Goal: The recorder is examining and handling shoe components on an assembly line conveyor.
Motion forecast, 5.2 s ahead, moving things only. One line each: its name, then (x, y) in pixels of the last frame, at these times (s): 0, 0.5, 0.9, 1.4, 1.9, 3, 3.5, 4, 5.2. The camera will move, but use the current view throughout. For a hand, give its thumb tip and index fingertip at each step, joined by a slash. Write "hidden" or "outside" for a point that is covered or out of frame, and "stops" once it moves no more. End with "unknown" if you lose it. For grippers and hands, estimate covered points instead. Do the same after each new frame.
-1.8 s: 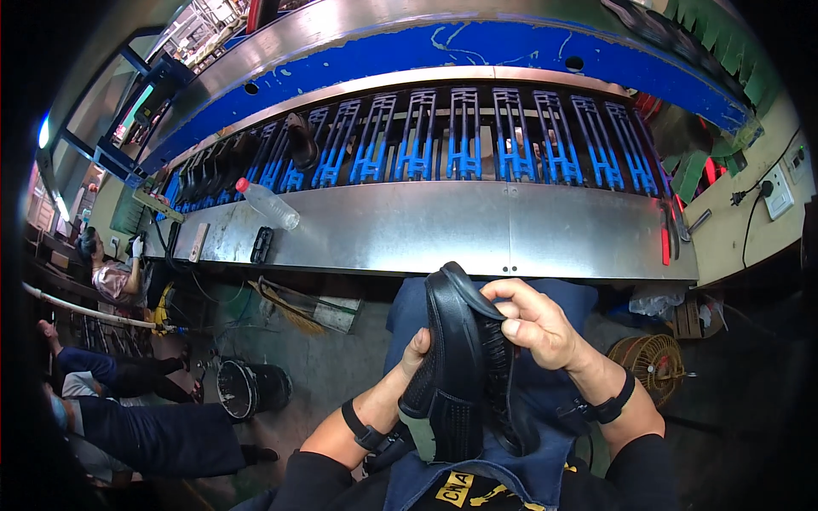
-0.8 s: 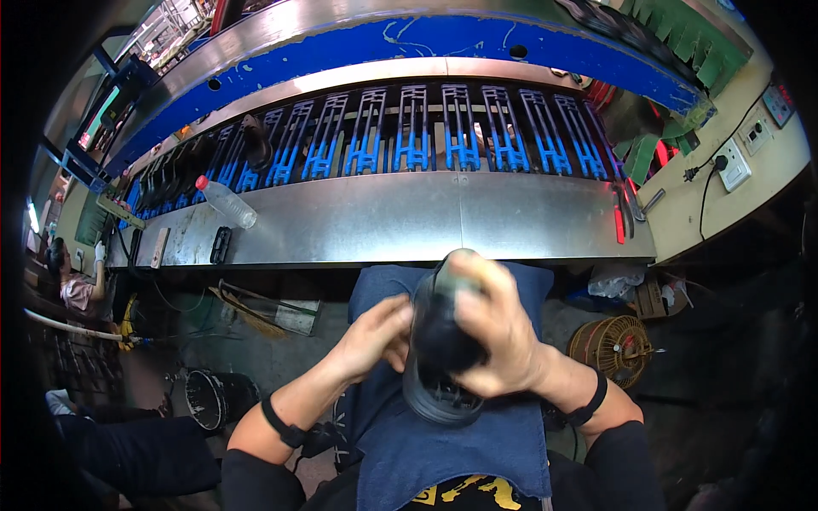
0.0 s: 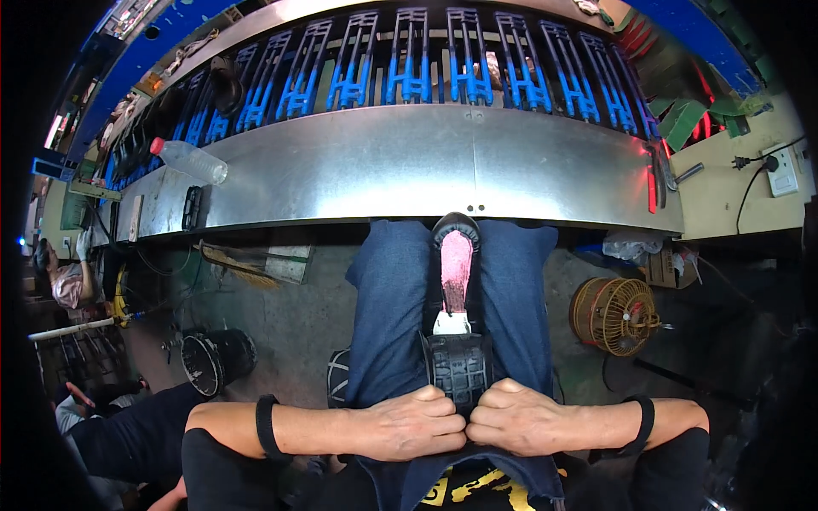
black shoe with green heel and sole: (456, 326) (469, 302) (465, 278) (472, 271) (471, 349) (446, 307) (462, 276) (425, 266) (362, 54)
left hand: (444, 441)/(445, 435) (457, 366)/(467, 342) (457, 268)/(455, 246) (457, 281)/(460, 248) (456, 350)/(489, 306) (458, 292)/(428, 215) (475, 255)/(443, 196) (345, 241)/(382, 219) (323, 45)/(316, 49)
right hand: (485, 432)/(485, 428) (494, 359)/(493, 334) (472, 264)/(482, 241) (486, 257)/(472, 231) (496, 356)/(454, 336) (464, 298)/(477, 212) (479, 251)/(474, 210) (519, 310)/(513, 264) (654, 120)/(648, 122)

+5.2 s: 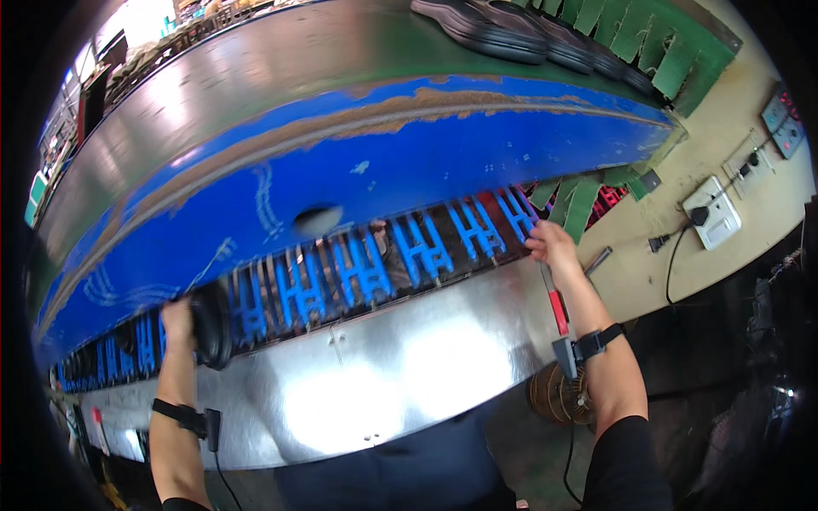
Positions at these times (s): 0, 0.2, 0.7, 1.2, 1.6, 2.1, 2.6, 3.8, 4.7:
black shoe with green heel and sole: (211, 326) (206, 318) (197, 303) (189, 289) stops
black shoe upper with green heel: hidden hidden hidden (520, 207) (465, 337) (450, 345) (447, 340) (443, 343) (425, 344)
black rubber sole: hidden hidden (630, 71) (630, 71) (630, 71) (631, 60) (662, 105) hidden (619, 54)
left hand: (188, 281)/(186, 280) (231, 309)/(223, 297) (376, 365)/(366, 334) (380, 352)/(369, 318) (549, 297)/(589, 251) (649, 113)/(654, 85) (646, 176)/(659, 161) (754, 320)/(772, 301) (499, 183)/(531, 91)
right hand: (540, 222)/(536, 222) (558, 189)/(559, 187) (570, 258)/(569, 252) (521, 187)/(523, 187) (495, 316)/(476, 317) (463, 363)/(477, 334) (463, 361)/(478, 332) (463, 362)/(477, 334) (557, 305)/(567, 272)

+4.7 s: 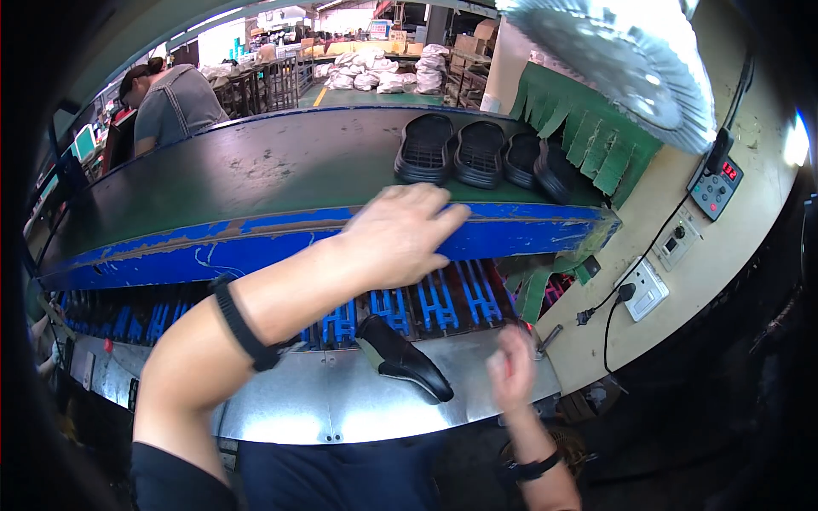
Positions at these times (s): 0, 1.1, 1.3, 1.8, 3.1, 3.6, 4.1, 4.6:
black rubber sole: (555, 170) (555, 170) (555, 170) (555, 170) (555, 170) (555, 170) (565, 155) (566, 168)
black rubber sole: hidden (600, 185) (597, 173) (256, 451) (432, 337) (585, 148) hidden hidden
left hand: (436, 261)/(460, 207) (347, 269)/(343, 211) (351, 261)/(345, 207) (224, 418)/(226, 398) (393, 390)/(385, 333) (314, 198)/(305, 181) (316, 201)/(311, 185) (315, 192)/(307, 180)
right hand: (492, 357)/(504, 333) (603, 177)/(611, 175) (619, 170)/(616, 175) (350, 492)/(347, 474) (412, 466)/(445, 436) (575, 158)/(589, 171) (563, 175)/(574, 159) (566, 168)/(578, 166)

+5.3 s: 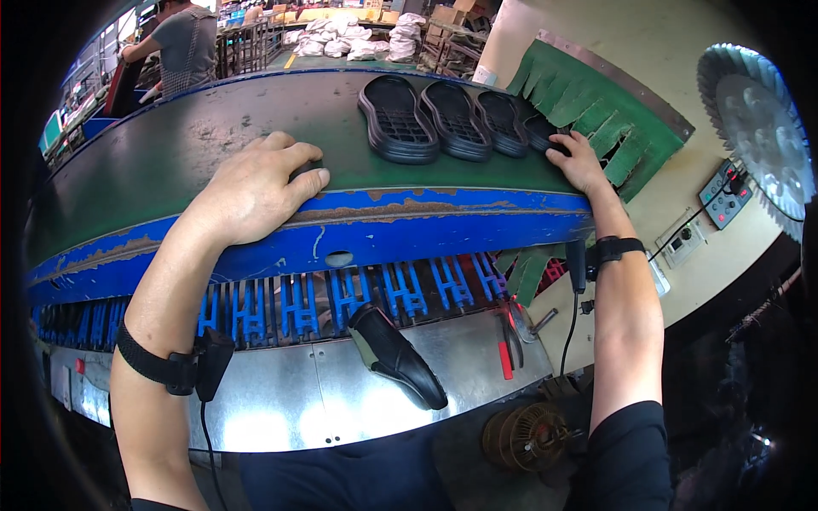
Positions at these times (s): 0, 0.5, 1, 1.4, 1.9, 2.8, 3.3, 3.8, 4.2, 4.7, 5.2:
black rubber sole: (397, 119) (397, 119) (388, 116) (418, 70) (429, 86) (484, 87) (525, 75) (534, 95) (531, 93) (540, 103) (540, 103)
black rubber sole: (456, 120) (456, 120) (456, 120) (456, 120) (456, 120) (489, 101) (518, 88) (534, 108) (530, 109) (538, 123) (538, 123)
black rubber sole: (504, 124) (504, 124) (504, 124) (504, 124) (504, 124) (496, 119) (522, 110) (531, 127) (528, 126) (536, 139) (536, 139)
black rubber sole: (539, 133) (535, 124) (535, 124) (535, 124) (535, 124) hidden hidden hidden hidden (572, 145) (606, 114)
left hand: (315, 174)/(306, 155) (325, 173)/(313, 158) (324, 182)/(314, 161) (335, 180)/(323, 160) stops
right hand: (548, 152)/(552, 138) (571, 177)/(575, 162) (389, 157)/(414, 128) (434, 97)/(443, 82) (440, 125)/(463, 91) (483, 140)/(516, 87) (538, 98)/(557, 102) (529, 122)/(554, 97) (531, 138)/(562, 102) (575, 161)/(581, 141) (608, 132)/(611, 123)

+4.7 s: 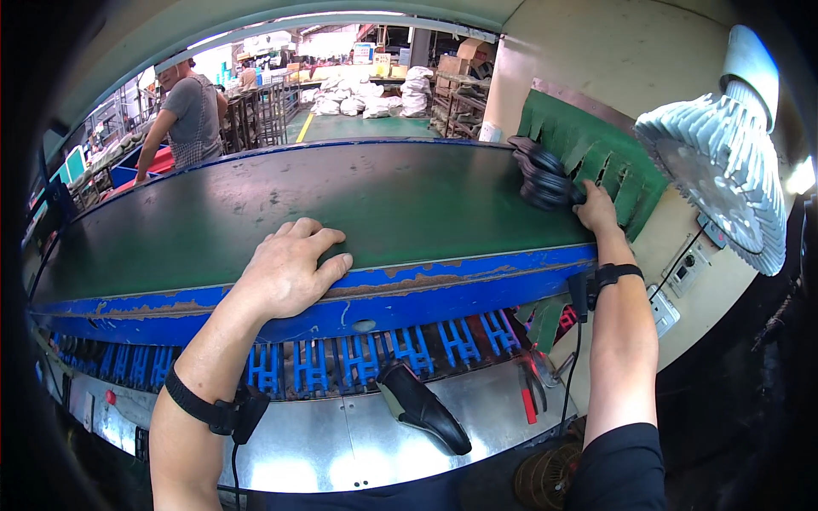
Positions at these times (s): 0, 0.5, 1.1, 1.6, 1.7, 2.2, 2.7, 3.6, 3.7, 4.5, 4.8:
black rubber sole: (539, 158) (539, 158) (539, 158) (539, 158) (539, 158) (539, 158) (549, 163) (531, 168) (519, 170) stops
black rubber sole: (544, 179) (544, 179) (544, 179) (544, 179) (544, 179) (544, 179) (548, 178) (533, 187) (521, 187) stops
black rubber sole: (543, 195) (543, 195) (543, 195) (543, 195) (543, 195) (543, 195) (546, 192) (533, 203) (520, 202) stops
black rubber sole: (579, 194) (603, 160) (552, 144) (555, 158) (555, 158) (555, 158) (558, 153) (542, 157) (528, 151) stops
right hand: (585, 207)/(590, 186) (611, 174)/(613, 164) (568, 157)/(571, 137) (671, 270)/(670, 260) (686, 292)/(686, 275) (690, 300)/(690, 270) (539, 200)/(573, 184) (565, 224)/(566, 193) (599, 211)/(602, 187) (613, 200)/(625, 181) (625, 197)/(633, 187)

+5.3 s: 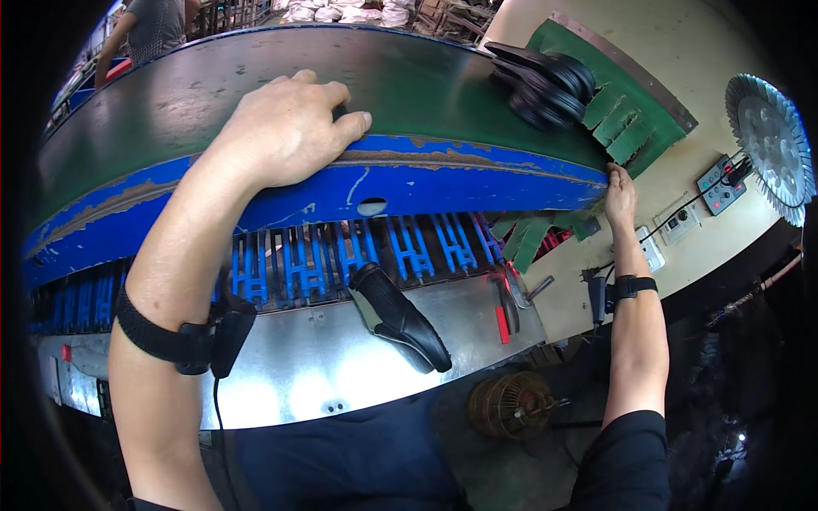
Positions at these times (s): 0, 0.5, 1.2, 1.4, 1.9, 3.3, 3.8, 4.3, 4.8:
black shoe upper with green heel: (399, 319) (399, 319) (399, 319) (399, 319) (399, 319) (392, 327) (404, 510) (397, 489) outside
black rubber sole: hidden hidden (608, 140) (636, 140) (612, 145) (280, 464) (255, 493) outside outside
left hand: (357, 116)/(332, 104) (354, 116)/(326, 107) (345, 132)/(331, 98) (361, 150)/(331, 96) (368, 151)/(332, 90) (254, 433)/(248, 419) (206, 456)/(218, 431) (211, 510)/(254, 477) outside
right hand: (614, 170)/(610, 163) (610, 169)/(606, 164) (608, 145)/(614, 123) (611, 146)/(616, 140) (606, 147)/(614, 143) (435, 361)/(447, 330) (407, 481)/(384, 454) (424, 489)/(388, 484) outside

